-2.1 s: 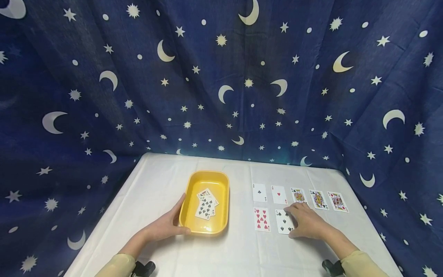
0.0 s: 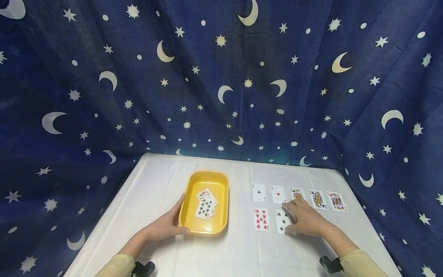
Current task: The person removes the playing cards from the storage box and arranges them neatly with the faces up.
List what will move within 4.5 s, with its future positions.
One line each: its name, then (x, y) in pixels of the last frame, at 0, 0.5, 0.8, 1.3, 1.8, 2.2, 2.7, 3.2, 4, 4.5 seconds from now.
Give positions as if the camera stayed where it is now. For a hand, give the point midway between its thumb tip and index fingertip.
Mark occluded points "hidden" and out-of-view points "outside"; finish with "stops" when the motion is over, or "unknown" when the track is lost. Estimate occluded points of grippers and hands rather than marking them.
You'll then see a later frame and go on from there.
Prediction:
ten of spades playing card: (205, 209) (205, 209) (205, 209) (205, 209) (205, 209) (205, 207) (204, 207) (205, 207) (203, 206) (208, 199)
right hand: (286, 219) (260, 199) (238, 197) (213, 205) (209, 212) (208, 213) (208, 212) (209, 212) (207, 210) (210, 201)

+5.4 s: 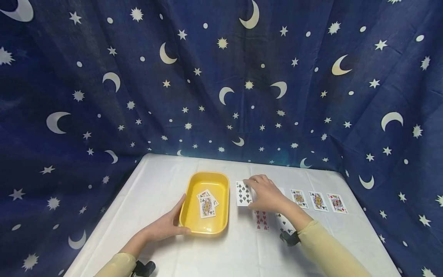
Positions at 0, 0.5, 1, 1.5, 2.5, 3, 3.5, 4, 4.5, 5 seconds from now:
ten of spades playing card: (244, 193) (274, 198) (295, 211) (304, 221) (307, 224) stops
right hand: (248, 194) (278, 200) (300, 212) (309, 224) (313, 229) (313, 230) (313, 230) (313, 230) (309, 225) (279, 197)

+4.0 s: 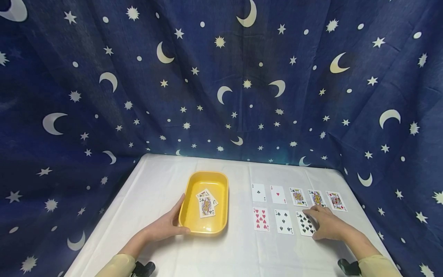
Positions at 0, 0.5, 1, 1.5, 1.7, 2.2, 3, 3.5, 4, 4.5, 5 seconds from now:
queen of spades playing card: (206, 206) (206, 206) (206, 206) (206, 206) (206, 206) (206, 206) (206, 206) (206, 207) (206, 207) (205, 204) (221, 193)
right hand: (312, 228) (308, 223) (278, 196) (230, 193) (219, 197) (210, 206) (211, 213) (210, 212) (210, 212) (208, 207) (222, 196)

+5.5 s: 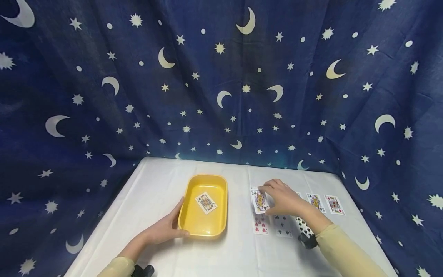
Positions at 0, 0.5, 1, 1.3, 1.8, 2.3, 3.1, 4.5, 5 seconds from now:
queen of spades playing card: (260, 200) (294, 210) (316, 223) (324, 228) stops
right hand: (263, 202) (298, 211) (321, 226) (329, 230) (332, 232) (332, 233) (324, 226) (222, 195) (210, 207)

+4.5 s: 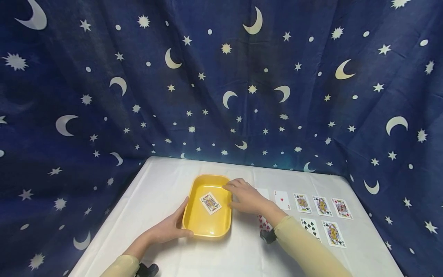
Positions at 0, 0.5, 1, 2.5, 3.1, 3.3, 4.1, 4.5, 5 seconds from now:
king of spades playing card: (210, 203) (210, 203) (209, 204) (209, 206) (209, 206) (209, 207) (209, 201) (217, 195) (249, 191)
right hand: (226, 196) (214, 208) (210, 214) (211, 209) (212, 210) (213, 211) (211, 203) (219, 197) (250, 193)

